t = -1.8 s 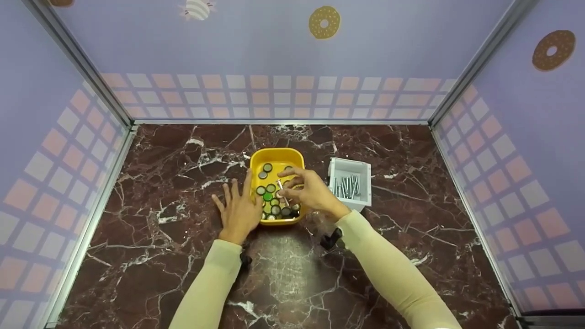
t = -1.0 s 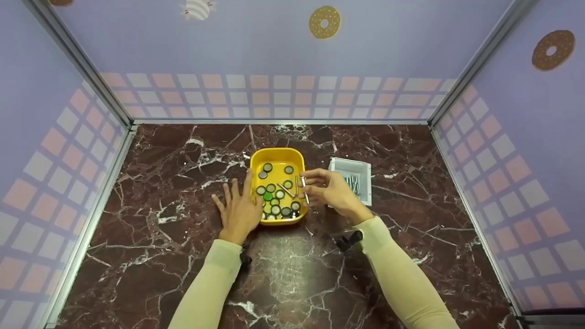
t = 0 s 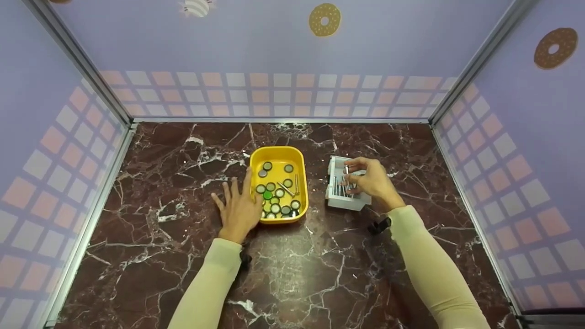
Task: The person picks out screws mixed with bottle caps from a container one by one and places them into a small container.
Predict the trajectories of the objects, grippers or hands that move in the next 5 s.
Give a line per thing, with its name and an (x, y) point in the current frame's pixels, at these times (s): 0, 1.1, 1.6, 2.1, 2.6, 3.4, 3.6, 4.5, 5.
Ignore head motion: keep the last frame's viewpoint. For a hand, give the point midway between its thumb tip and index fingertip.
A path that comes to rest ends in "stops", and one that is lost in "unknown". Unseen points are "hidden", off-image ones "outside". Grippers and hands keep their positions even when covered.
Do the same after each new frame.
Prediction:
right hand: (342, 168) (342, 168) (340, 164) (311, 166) (285, 176) (279, 174) (279, 180) (279, 189) (278, 186)

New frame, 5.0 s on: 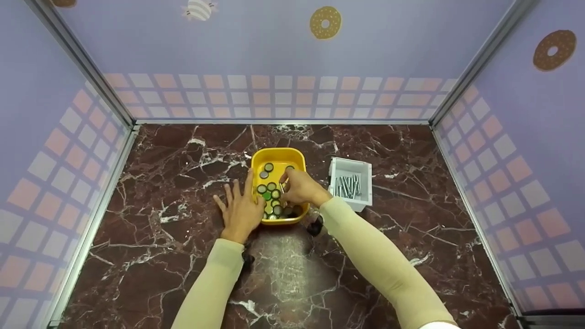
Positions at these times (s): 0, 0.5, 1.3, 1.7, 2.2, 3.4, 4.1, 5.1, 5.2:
silver metal screw: (282, 189) (288, 190) (309, 185) (328, 183) (346, 181) (351, 183) (349, 181) hidden hidden
right hand: (279, 188) (283, 185) (305, 176) (325, 175) (343, 174) (348, 172) (346, 170) (340, 169) (338, 168)

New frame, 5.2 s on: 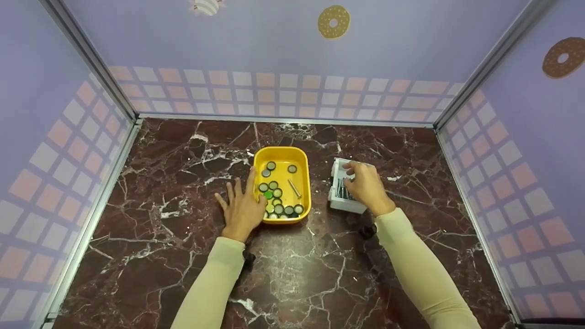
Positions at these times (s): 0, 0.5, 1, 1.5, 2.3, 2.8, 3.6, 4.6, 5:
right hand: (341, 169) (326, 167) (309, 173) (292, 179) (279, 183) (279, 185) (280, 192) (282, 184) (280, 182)

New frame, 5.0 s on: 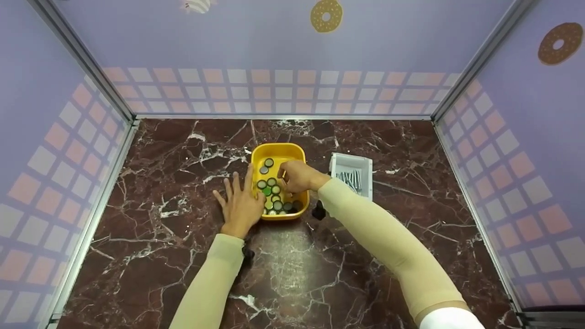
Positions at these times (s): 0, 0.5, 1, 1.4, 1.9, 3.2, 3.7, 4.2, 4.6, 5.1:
silver metal screw: (284, 184) (288, 183) (294, 181) (300, 177) (313, 174) (349, 173) (350, 174) (350, 176) hidden hidden
right hand: (278, 178) (283, 176) (287, 175) (292, 171) (306, 168) (341, 167) (343, 165) stops

